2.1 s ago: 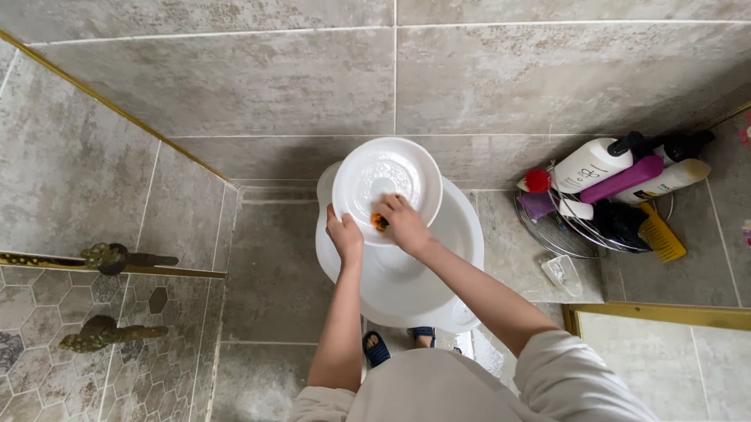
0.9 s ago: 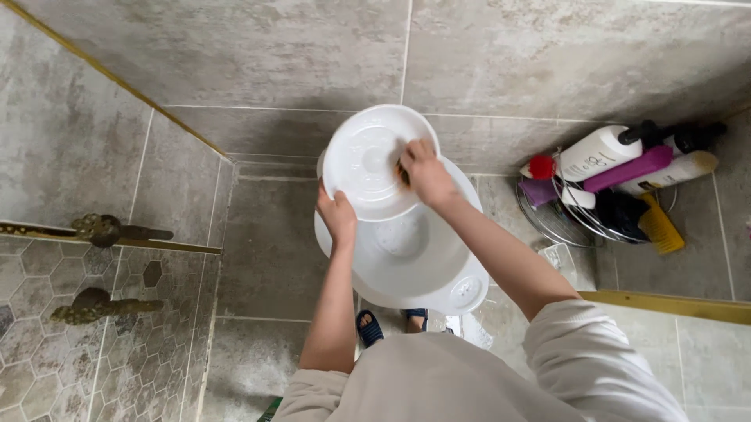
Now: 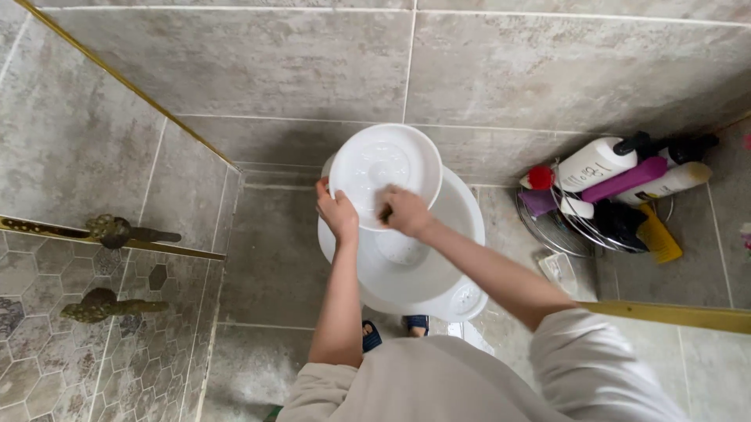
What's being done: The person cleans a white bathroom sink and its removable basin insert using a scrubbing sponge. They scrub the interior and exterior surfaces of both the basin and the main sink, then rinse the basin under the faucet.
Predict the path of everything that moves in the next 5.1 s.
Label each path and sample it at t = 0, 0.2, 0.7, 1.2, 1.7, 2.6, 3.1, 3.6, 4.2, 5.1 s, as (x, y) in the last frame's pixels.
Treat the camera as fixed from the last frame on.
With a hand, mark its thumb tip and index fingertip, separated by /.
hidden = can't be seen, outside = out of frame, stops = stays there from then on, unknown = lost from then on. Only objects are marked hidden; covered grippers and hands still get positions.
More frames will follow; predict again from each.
small round white plastic basin: (385, 177) (389, 177) (392, 169) (388, 174) (382, 170) (386, 173) (395, 176) (402, 173) (402, 174) (380, 179)
green and orange scrubbing sponge: (385, 212) (366, 221) (428, 165) (415, 184) (375, 207) (405, 172) (404, 182) (418, 170) (430, 136) (401, 142)
left hand: (335, 195)/(329, 179) (338, 196)/(333, 179) (340, 169)/(341, 149) (332, 160)/(340, 150) (342, 206)/(327, 193) (350, 209)/(334, 195) (351, 210)/(343, 194) (358, 206)/(352, 189) (367, 213)/(356, 186) (333, 202)/(336, 176)
right hand: (388, 213)/(384, 208) (373, 224)/(360, 212) (412, 193)/(408, 187) (406, 205)/(406, 204) (368, 228)/(365, 218) (404, 194)/(400, 190) (406, 204)/(397, 203) (421, 193)/(413, 193) (427, 160)/(426, 160) (417, 164)/(406, 157)

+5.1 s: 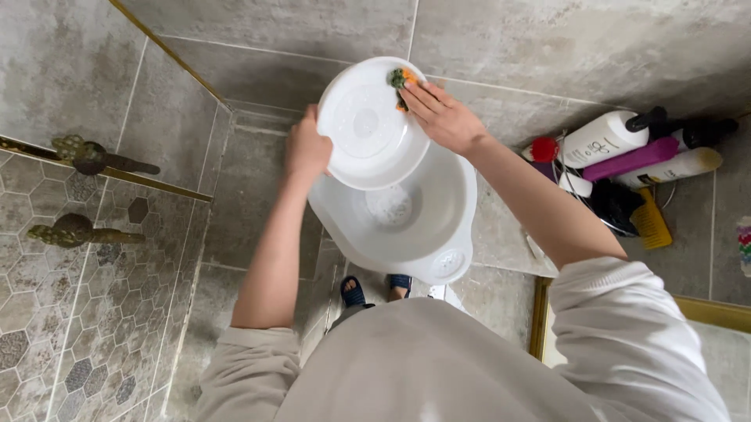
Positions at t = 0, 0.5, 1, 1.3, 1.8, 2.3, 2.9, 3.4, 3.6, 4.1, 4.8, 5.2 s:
small round white plastic basin: (374, 123) (370, 124) (375, 140) (379, 131) (381, 137) (387, 134) (384, 119) (381, 114) (378, 114) (367, 110) (382, 129) (387, 147)
green and orange scrubbing sponge: (401, 84) (399, 146) (387, 155) (411, 101) (376, 175) (365, 183) (398, 124) (391, 129) (402, 113) (385, 127) (389, 157) (337, 184)
left hand: (321, 142)/(326, 114) (339, 169)/(320, 152) (338, 178)/(328, 152) (346, 172)/(332, 150) (343, 170)/(330, 143) (347, 168)/(334, 139) (335, 152)/(322, 123) (326, 156)/(314, 121) (326, 157)/(314, 121) (306, 142)/(301, 107) (345, 178)/(328, 157) (350, 198)/(352, 172)
right hand: (417, 112)/(405, 103) (397, 163)/(398, 166) (389, 163)/(382, 161) (406, 125)/(402, 124) (379, 177)/(375, 174) (364, 184)/(354, 176) (397, 140)/(387, 132) (392, 145)/(383, 144) (396, 141)/(389, 137) (384, 149)/(379, 145) (382, 171)/(382, 171) (371, 202)/(337, 187)

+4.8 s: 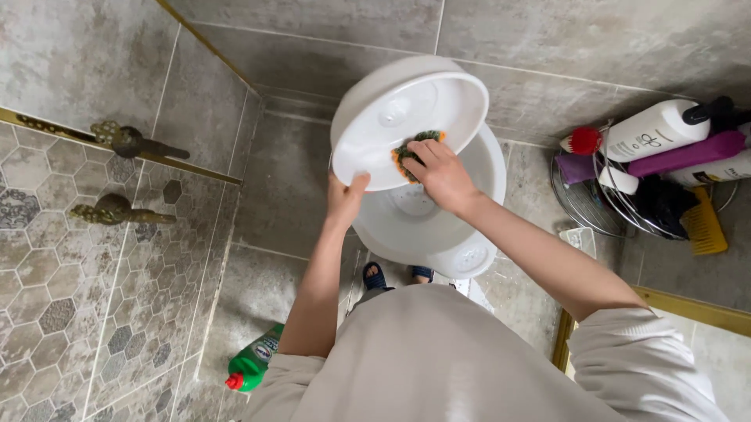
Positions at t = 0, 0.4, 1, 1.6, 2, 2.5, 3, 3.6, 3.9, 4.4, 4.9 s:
small round white plastic basin: (408, 122) (413, 141) (411, 130) (407, 131) (412, 134) (406, 136) (382, 119) (392, 122) (392, 125) (395, 132) (406, 121)
green and orange scrubbing sponge: (414, 151) (360, 178) (376, 182) (381, 185) (375, 181) (377, 185) (417, 129) (373, 172) (423, 99) (385, 174) (380, 171)
left hand: (369, 172)/(352, 150) (373, 192)/(376, 166) (362, 160)/(358, 152) (366, 165)/(364, 164) (361, 164)/(349, 156) (360, 168)/(345, 155) (335, 151)/(314, 133) (348, 175)/(332, 149) (353, 180)/(341, 150) (353, 179)/(340, 148) (359, 163)/(345, 134)
right hand: (407, 166)/(406, 165) (394, 197)/(361, 180) (385, 191)/(368, 182) (392, 189)/(375, 185) (390, 183)/(374, 181) (393, 187)/(369, 182) (422, 143)/(417, 142) (392, 192)/(370, 179) (421, 120)/(420, 120) (400, 174)/(384, 173) (391, 173)/(375, 169)

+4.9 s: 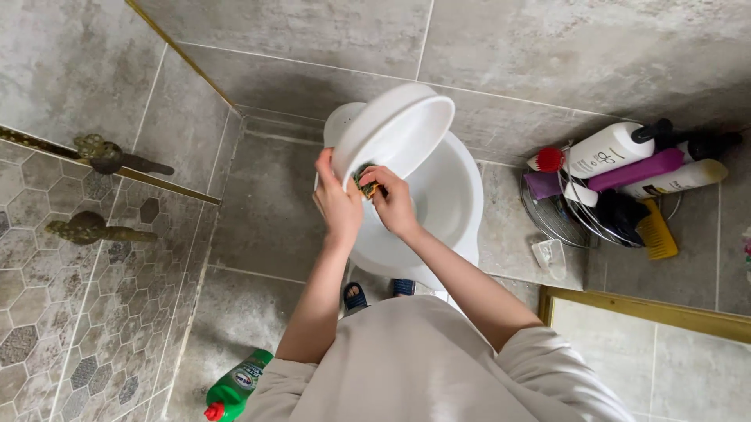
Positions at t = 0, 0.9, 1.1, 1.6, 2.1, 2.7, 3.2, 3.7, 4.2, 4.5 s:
small round white plastic basin: (392, 136) (408, 137) (413, 145) (405, 136) (383, 119) (382, 149) (371, 95) (380, 116) (372, 139) (374, 167)
green and orange scrubbing sponge: (366, 184) (422, 173) (425, 167) (455, 115) (444, 63) (395, 82) (450, 60) (441, 110) (404, 138) (418, 135)
left hand: (347, 176)/(332, 147) (356, 188)/(337, 164) (374, 198)/(351, 172) (366, 194)/(348, 164) (335, 176)/(319, 142) (349, 101)/(362, 92) (380, 90)/(394, 100) (391, 107)/(401, 123) (346, 127)/(353, 120) (332, 148)/(335, 119)
right hand: (377, 186)/(362, 182) (423, 178)/(427, 173) (406, 168)/(405, 171) (438, 120)/(448, 115) (451, 68)/(453, 56) (419, 76)/(415, 81) (447, 75)/(453, 67) (435, 107)/(436, 102) (407, 145)/(404, 141) (424, 145)/(426, 122)

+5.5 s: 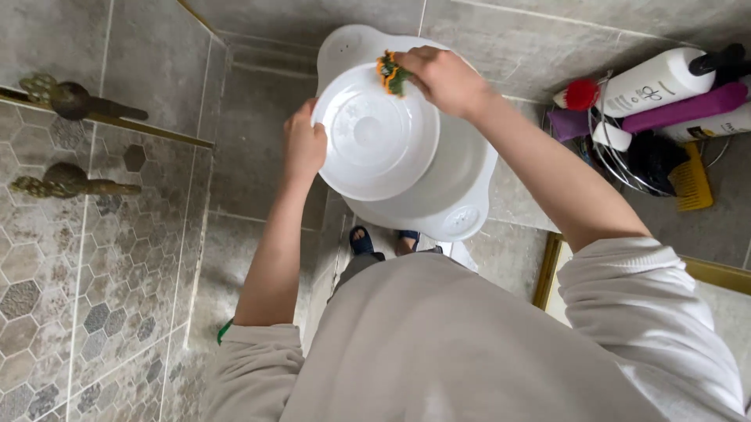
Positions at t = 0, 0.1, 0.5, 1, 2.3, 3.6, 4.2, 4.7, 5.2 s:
small round white plastic basin: (375, 131) (366, 139) (317, 155) (312, 156) (367, 120) (390, 91) (393, 99) (405, 86) (408, 99)
green and orange scrubbing sponge: (392, 73) (406, 85) (417, 177) (386, 173) (395, 117) (395, 135) (418, 99) (470, 122) (483, 71)
left hand: (313, 124)/(323, 101) (306, 137)/(313, 116) (285, 168)/(276, 166) (290, 171)/(272, 183) (328, 138)/(322, 92) (357, 48)/(367, 26) (350, 62)/(361, 60) (346, 106)/(342, 93) (363, 128)/(356, 103)
right hand: (407, 73)/(391, 58) (422, 83)/(405, 67) (422, 175)/(419, 168) (399, 178)/(388, 173) (399, 118)/(395, 114) (412, 136)/(392, 133) (427, 110)/(429, 107) (471, 130)/(475, 117) (511, 109)/(489, 74)

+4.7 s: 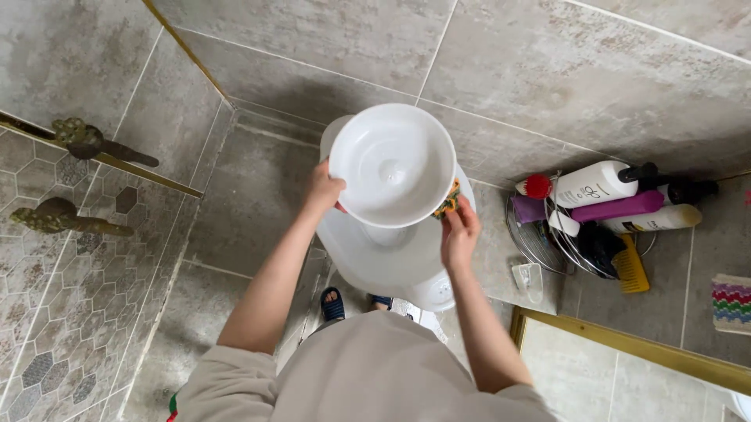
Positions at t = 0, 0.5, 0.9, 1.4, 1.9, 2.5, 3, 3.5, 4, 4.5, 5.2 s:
small round white plastic basin: (392, 165) (394, 177) (414, 209) (414, 158) (386, 135) (391, 145) (400, 159) (416, 160) (425, 144) (421, 149) (396, 152)
green and orange scrubbing sponge: (448, 202) (460, 163) (420, 135) (437, 163) (452, 190) (369, 193) (348, 176) (360, 141) (383, 110) (373, 117) (426, 176)
left hand: (337, 177)/(335, 165) (351, 199)/(348, 175) (367, 210)/(367, 189) (368, 172)/(364, 156) (340, 160)/(322, 144) (347, 182)/(337, 163) (356, 194)/(363, 165) (369, 186)/(374, 158) (385, 185)/(386, 157) (385, 187)/(379, 161) (367, 190)/(357, 170)
right hand: (449, 208)/(453, 198) (482, 198)/(465, 166) (498, 154)/(443, 138) (470, 178)/(464, 171) (452, 195)/(465, 193) (380, 199)/(365, 195) (354, 187)/(345, 171) (357, 149)/(359, 143) (381, 118)/(384, 110) (374, 119)/(378, 113) (424, 181)/(440, 180)

